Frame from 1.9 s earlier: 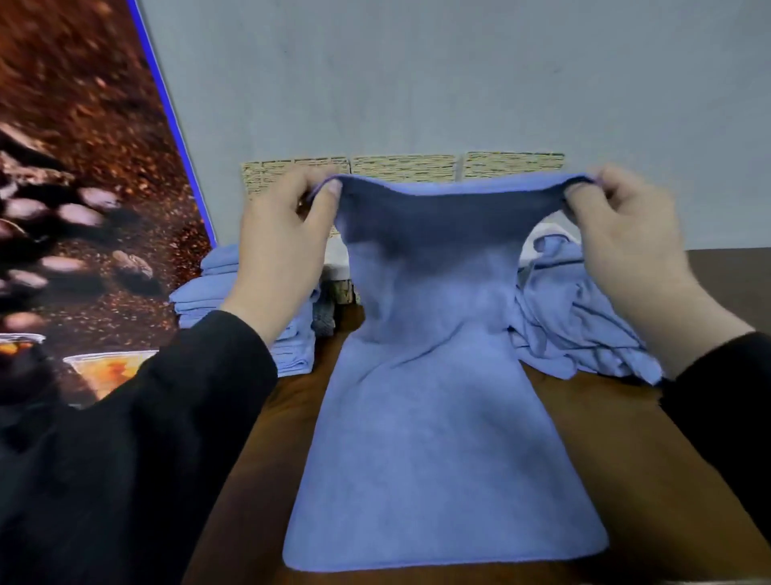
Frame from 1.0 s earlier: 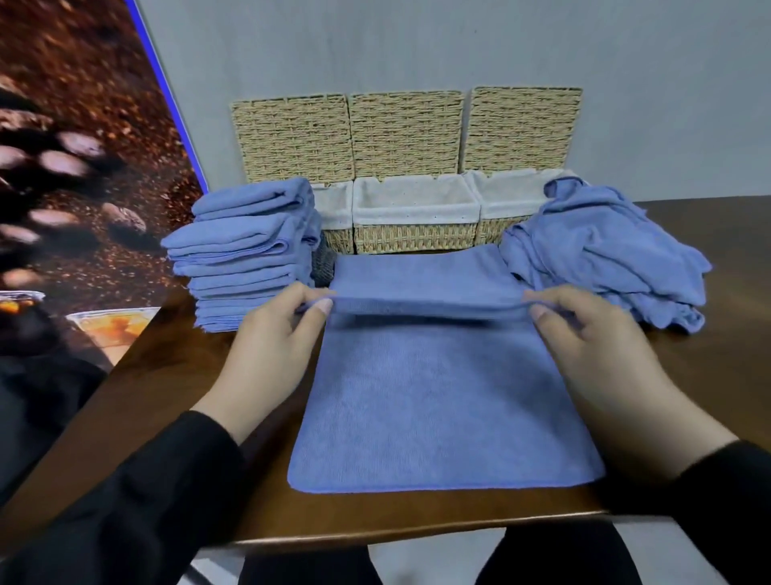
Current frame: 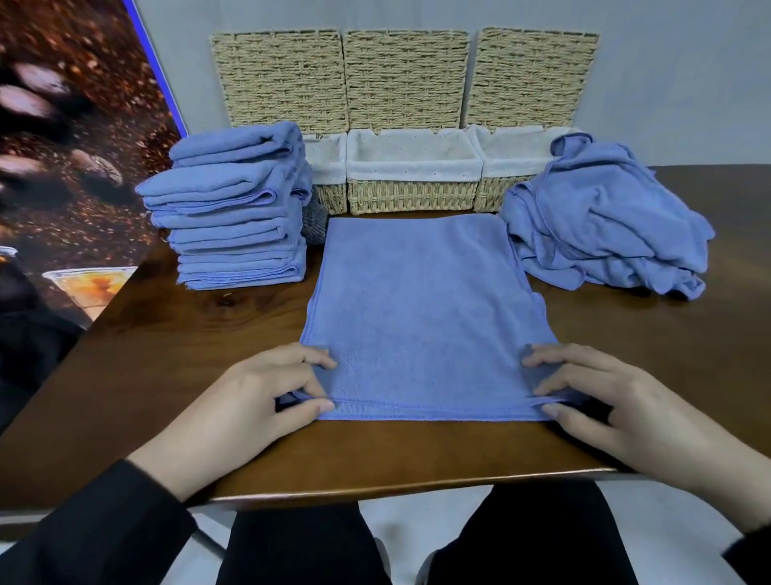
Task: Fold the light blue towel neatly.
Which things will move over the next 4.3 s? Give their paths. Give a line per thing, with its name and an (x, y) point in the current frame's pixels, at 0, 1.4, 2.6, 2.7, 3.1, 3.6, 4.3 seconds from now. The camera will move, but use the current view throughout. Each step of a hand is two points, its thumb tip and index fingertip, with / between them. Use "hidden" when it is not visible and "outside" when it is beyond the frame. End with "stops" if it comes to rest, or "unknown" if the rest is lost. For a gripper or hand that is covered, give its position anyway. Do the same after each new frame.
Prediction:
light blue towel with printed lettering: (424, 316) (391, 314) (397, 270) (394, 271) (414, 273) (460, 113) (433, 329)
left hand: (332, 409)/(320, 419) (321, 281)/(349, 295) (165, 131)/(183, 184) (175, 136)/(195, 185) (228, 178)/(230, 195) (222, 67)/(240, 68) (378, 346)/(385, 322)
right hand: (547, 409)/(540, 407) (499, 357)/(518, 358) (623, 246)/(633, 264) (599, 251)/(663, 260) (627, 161)/(618, 156) outside (497, 349)/(479, 319)

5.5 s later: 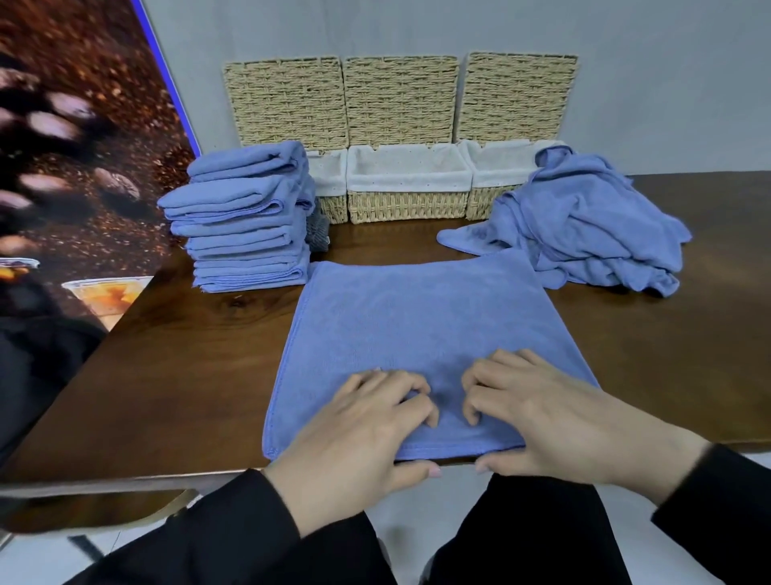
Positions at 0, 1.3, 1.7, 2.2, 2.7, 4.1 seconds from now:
light blue towel with printed lettering: (424, 344) (425, 339) (416, 332) (393, 333) (397, 312) (397, 285)
left hand: (441, 476)/(432, 429) (293, 292)/(282, 326) (353, 323)/(363, 305) (365, 322)/(384, 314) (373, 312)/(383, 293) (369, 343)/(390, 309)
right hand: (478, 478)/(482, 433) (529, 261)/(526, 266) (473, 272)/(477, 280) (412, 309)/(420, 322) (422, 278)/(417, 265) (447, 286)/(444, 312)

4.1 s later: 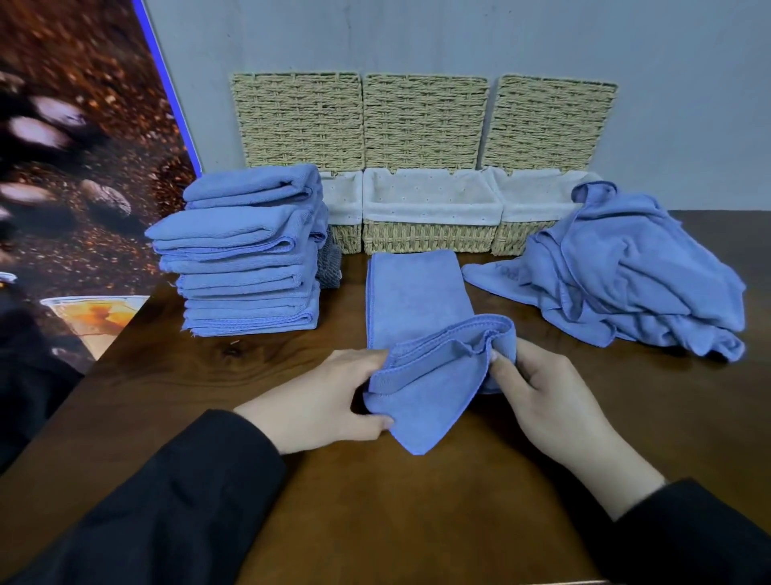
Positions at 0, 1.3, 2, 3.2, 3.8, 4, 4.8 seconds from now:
light blue towel with printed lettering: (428, 344) (425, 328) (434, 346) (429, 328) (436, 317) (432, 330) (432, 337)
left hand: (391, 414)/(419, 374) (397, 363)/(412, 316) (388, 319)/(395, 281) (407, 316)/(411, 285) (407, 309)/(395, 316) (402, 304)/(406, 299) (437, 346)/(426, 292)
right hand: (489, 351)/(484, 381) (465, 312)/(506, 338) (486, 315)/(478, 335) (470, 307)/(454, 282) (470, 341)/(467, 312) (467, 305)/(469, 287) (452, 352)/(437, 299)

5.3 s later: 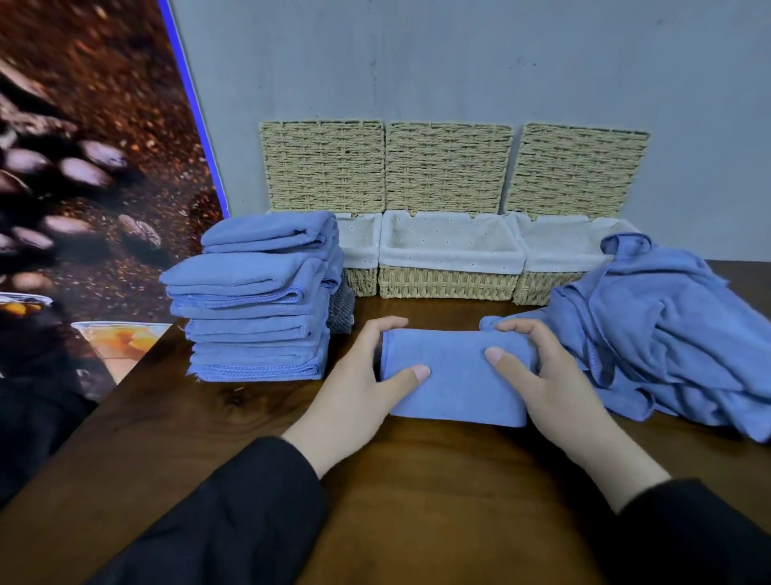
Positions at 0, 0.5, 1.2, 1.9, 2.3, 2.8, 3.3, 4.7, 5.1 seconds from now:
light blue towel with printed lettering: (455, 376) (359, 420) (218, 420) (261, 406) stops
light blue towel: hidden hidden hidden hidden hidden (604, 314) (590, 329) (452, 398) (460, 365)
heap of crumpled blue towels: (663, 332) (663, 332) (663, 332) (663, 332) (698, 324) (723, 367) (723, 367) (723, 367) (708, 354)
left hand: (427, 368)/(410, 324) (312, 414)/(281, 352) (187, 395)/(198, 424) (518, 369)/(511, 332) (522, 344)/(520, 324) (525, 329)/(535, 357) (532, 326)/(532, 309) (462, 360)/(454, 352) (458, 321)/(444, 310)
right hand: (490, 351)/(494, 334) (397, 417)/(416, 352) (216, 450)/(232, 396) (592, 341)/(612, 319) (667, 299)/(654, 296) (544, 346)/(530, 347) (659, 309)/(640, 277) (506, 350)/(489, 341) (544, 319)/(541, 307)

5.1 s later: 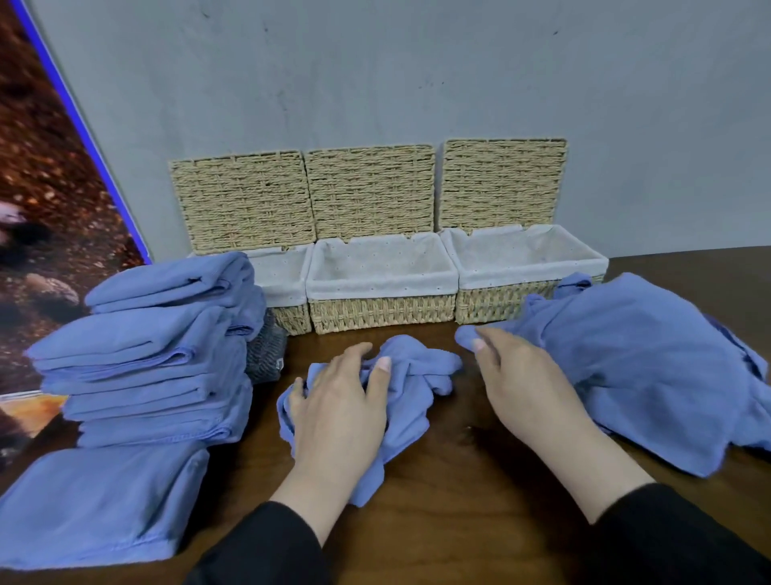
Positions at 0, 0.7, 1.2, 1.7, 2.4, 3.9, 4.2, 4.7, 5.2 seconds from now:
light blue towel: (392, 404) (415, 444) (409, 412) (385, 428) (458, 427) (363, 370) (389, 422) (387, 389) (384, 389)
heap of crumpled blue towels: (638, 362) (664, 367) stops
left hand: (382, 357)/(374, 344) (411, 366)/(404, 335) (329, 324)/(356, 330) (278, 270)/(307, 291) (35, 48)/(46, 95) (266, 302)/(267, 323) (327, 440)/(352, 420) (339, 497)/(352, 479) (256, 401)/(274, 403)
right hand: (476, 341)/(475, 327) (445, 379)/(433, 340) (499, 341)/(473, 340) (483, 401)/(518, 402) (737, 179)/(738, 133) (488, 341)/(503, 345) (439, 430)/(446, 432) (420, 475)/(441, 490) (528, 374)/(523, 400)

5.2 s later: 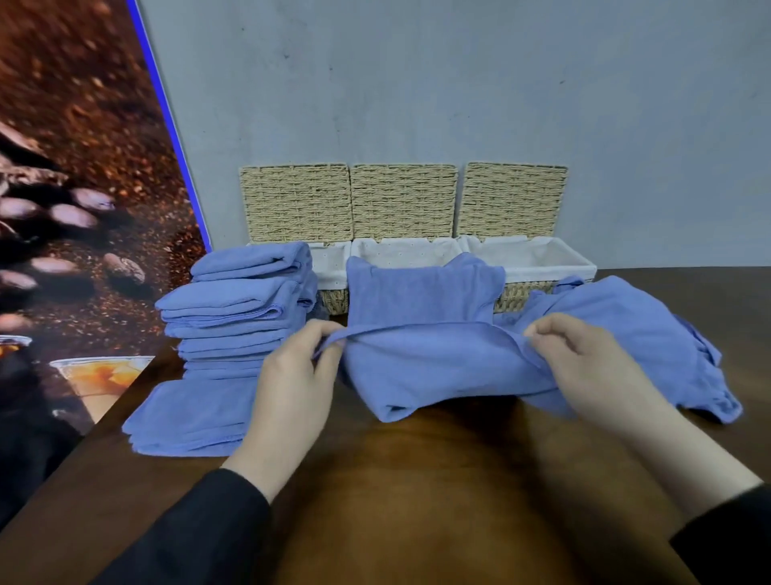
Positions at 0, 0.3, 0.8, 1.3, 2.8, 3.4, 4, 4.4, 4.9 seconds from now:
light blue towel: (428, 338) (429, 340) (433, 350) (443, 356) (462, 408) (447, 435) (458, 432) (452, 440) (453, 445)
left hand: (336, 342)/(350, 343) (323, 278)/(335, 300) (318, 266)/(321, 284) (336, 381)/(315, 410) (391, 332)/(389, 318) (420, 364)/(422, 346) (420, 375)/(409, 374) (439, 379)/(444, 367) (430, 389)/(431, 388)
right hand: (529, 332)/(525, 349) (530, 365)/(550, 375) (537, 324)/(542, 342) (570, 426)/(551, 425) (462, 263)/(464, 271) (444, 362)/(438, 331) (490, 364)/(474, 337) (451, 395)/(444, 382) (451, 401)/(440, 366)

